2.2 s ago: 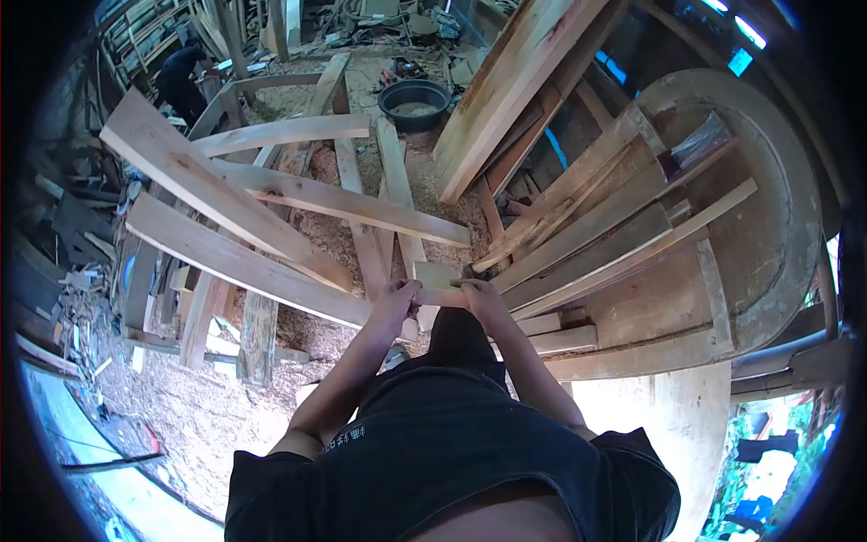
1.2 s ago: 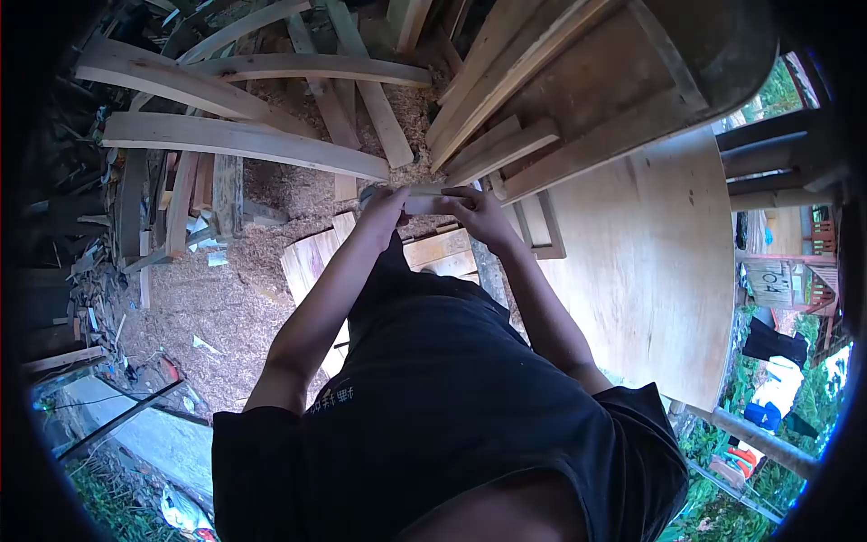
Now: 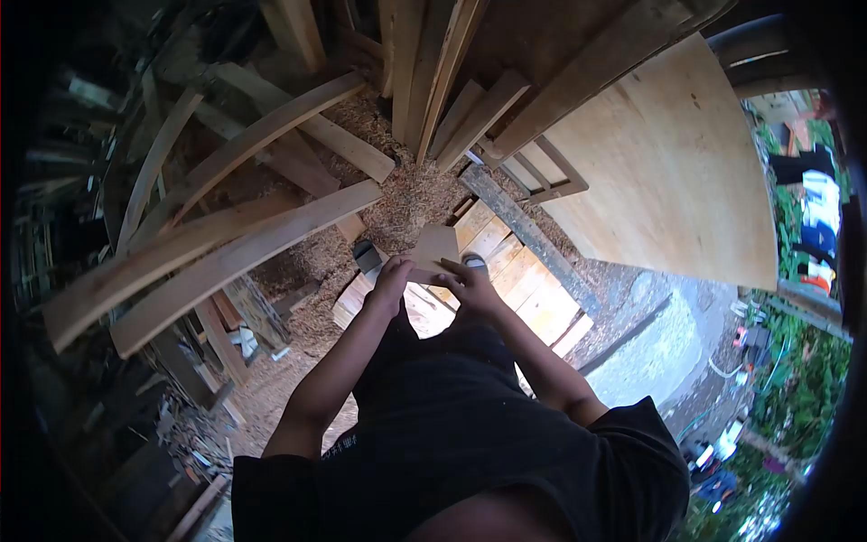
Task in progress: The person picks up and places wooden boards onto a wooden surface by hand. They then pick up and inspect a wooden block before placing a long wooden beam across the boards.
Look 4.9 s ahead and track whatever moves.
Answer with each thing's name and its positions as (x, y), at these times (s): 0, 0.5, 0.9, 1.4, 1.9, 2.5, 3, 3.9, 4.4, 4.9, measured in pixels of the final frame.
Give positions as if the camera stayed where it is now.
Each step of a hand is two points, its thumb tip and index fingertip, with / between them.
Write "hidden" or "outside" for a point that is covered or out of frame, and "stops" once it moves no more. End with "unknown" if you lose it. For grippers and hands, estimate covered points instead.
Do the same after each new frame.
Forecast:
short tan wooden board: (433, 252) (434, 221) (450, 208) (452, 213) (444, 225) (432, 234) (438, 233) stops
left hand: (412, 262)/(416, 257) (416, 227)/(420, 222) (430, 216)/(434, 209) (426, 227)/(432, 217) (416, 242)/(413, 236) (403, 246)/(402, 243) (407, 250)/(405, 243) stops
right hand: (442, 279)/(444, 263) (429, 242)/(440, 230) (441, 230)/(452, 219) (435, 242)/(448, 230) (423, 262)/(433, 246) (436, 216)/(430, 202) (438, 215)/(433, 211) (435, 214)/(432, 211) (438, 217)/(432, 209) (444, 223)/(432, 210)

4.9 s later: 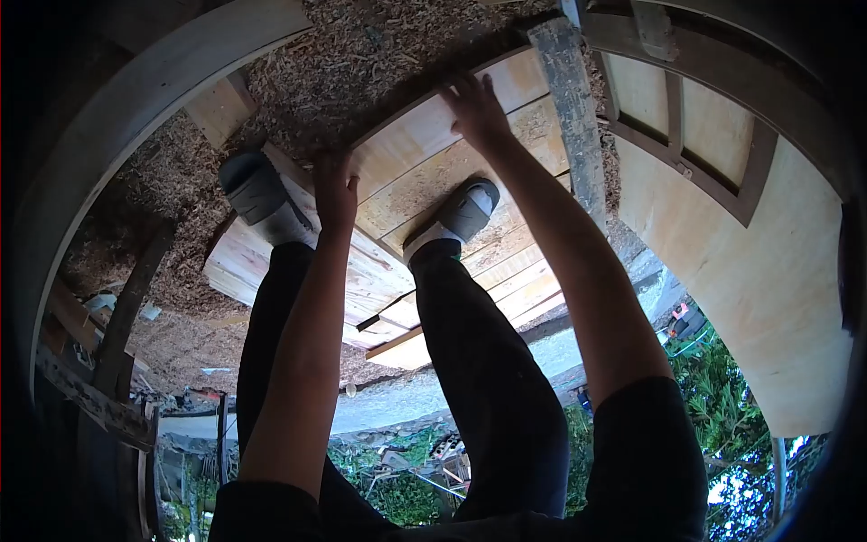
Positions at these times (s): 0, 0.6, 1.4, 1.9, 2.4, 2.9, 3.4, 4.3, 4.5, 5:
left hand: (357, 177)/(350, 147) (358, 175)/(353, 141) (366, 257)/(365, 225) outside outside outside outside unknown
right hand: (456, 123)/(438, 85) (489, 135)/(492, 73) (490, 205)/(510, 159) outside unknown

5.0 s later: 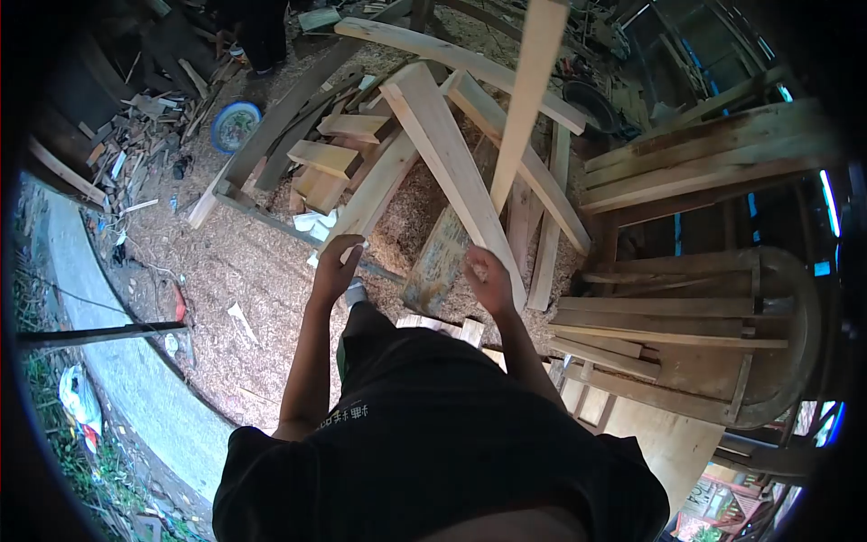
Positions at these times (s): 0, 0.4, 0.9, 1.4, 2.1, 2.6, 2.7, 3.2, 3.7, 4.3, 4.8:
yellowish wooden board: (324, 157) (324, 157) (327, 158) (316, 161) (316, 204) (325, 289) (324, 303) (308, 317) (290, 349) (353, 436) (399, 464)
left hand: (358, 249)/(359, 239) (317, 201)/(318, 199) (336, 168)/(335, 172) (309, 170)/(313, 169) (311, 251)/(305, 242) (313, 364)/(306, 335) (311, 379)/(304, 348) (290, 362)/(289, 339) (264, 388)/(266, 367) (305, 444)/(316, 430) (362, 447)/(376, 442)
right hand: (465, 268)/(472, 246) (377, 202)/(382, 191) (349, 155)/(358, 152) (328, 156)/(333, 161) (325, 236)/(334, 232) (327, 348)/(343, 326) (325, 363)/(342, 342) (318, 340)/(326, 340) (291, 371)/(307, 364) (332, 442)/(339, 439) (380, 455)/(381, 453)

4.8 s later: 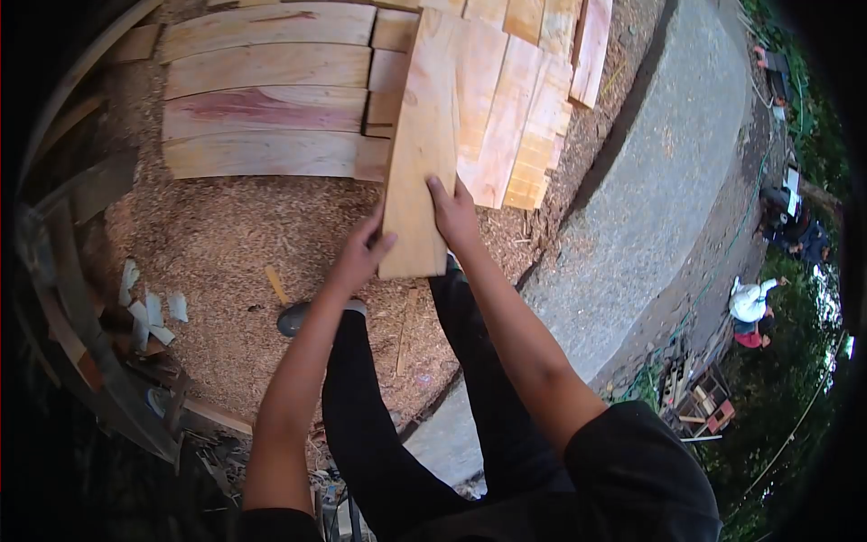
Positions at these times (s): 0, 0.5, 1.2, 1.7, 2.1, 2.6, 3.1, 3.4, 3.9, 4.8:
yellowish wooden board: (424, 135) (421, 126) (419, 136) (407, 118) stops
left hand: (396, 240)/(382, 195) (391, 199)/(382, 170) (391, 194)/(382, 180) (368, 217)/(351, 209) (251, 466)/(248, 443) outside outside outside outside outside
right hand: (430, 181)/(434, 170) (432, 157)/(438, 147) (459, 192)/(464, 179) (435, 224)/(439, 205) (323, 399)/(303, 365) outside unknown

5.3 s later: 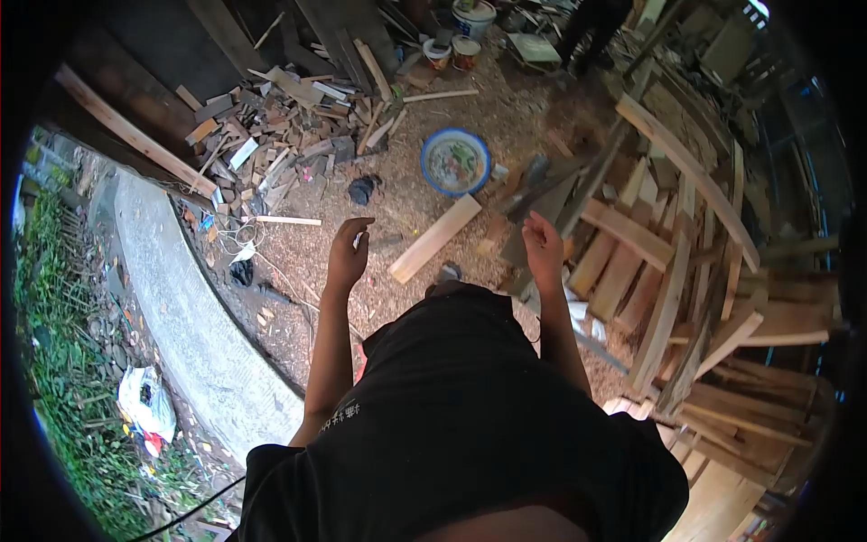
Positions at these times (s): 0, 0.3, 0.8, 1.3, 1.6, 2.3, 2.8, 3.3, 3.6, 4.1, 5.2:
pale pinkish wooden board: (435, 238) (435, 238) (435, 238) (435, 238) (435, 238) (436, 231) (421, 203) (483, 248) (522, 342) (574, 441) (601, 500)
left hand: (365, 235)/(372, 221) (373, 161)/(379, 149) (446, 74)/(456, 74) (459, 122)/(468, 125) (457, 180)/(467, 187) (443, 209)/(458, 226) (424, 164)/(446, 183) (490, 187)/(519, 215) (542, 300)/(567, 335) (601, 418)/(605, 448) (623, 498)/(611, 510)
right hand: (525, 228)/(532, 212) (506, 140)/(511, 131) (530, 135)/(540, 135) (483, 178)/(494, 183) (453, 212)/(463, 219) (426, 234)/(442, 237) (405, 207)/(431, 206) (453, 254)/(490, 257) (498, 357)/(531, 367) (561, 455)/(577, 466) (601, 500)/(599, 511)

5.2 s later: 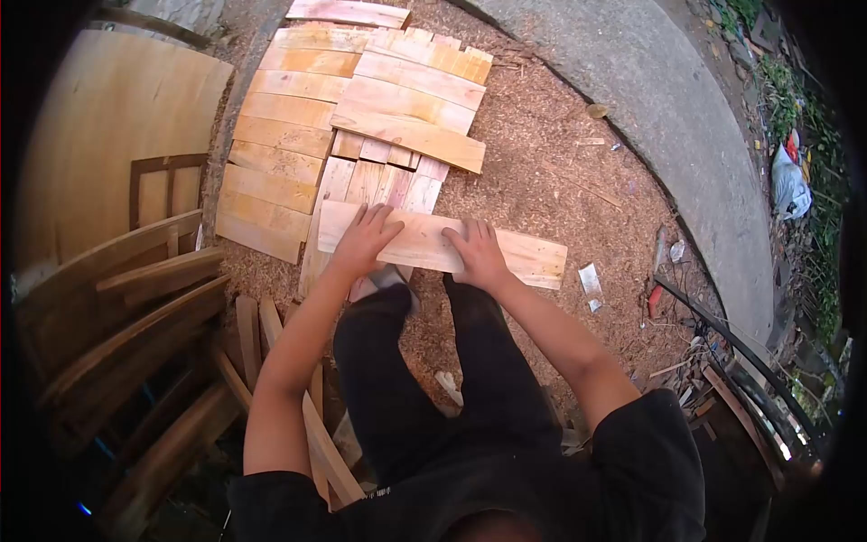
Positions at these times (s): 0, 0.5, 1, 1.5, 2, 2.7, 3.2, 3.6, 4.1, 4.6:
pale pinkish wooden board: (433, 243) (387, 165) (390, 157) (396, 162) (402, 165) (401, 164) (379, 161) (379, 161) (379, 161) hidden
left hand: (382, 264)/(401, 224) (350, 172)/(368, 151) (351, 160)/(367, 141) (347, 161)/(366, 134) (358, 161)/(375, 130) (357, 157)/(367, 131) (309, 203)/(301, 186) (287, 409)/(279, 408) (283, 453)/(280, 455) (213, 473)/(210, 472)
right hand: (459, 273)/(446, 232) (397, 187)/(394, 157) (396, 172)/(390, 147) (412, 172)/(408, 154) (460, 163)/(484, 169) (459, 165)/(475, 168) (359, 178)/(363, 152) (329, 279)/(312, 258) (215, 352)/(210, 343) (170, 422)/(167, 417)

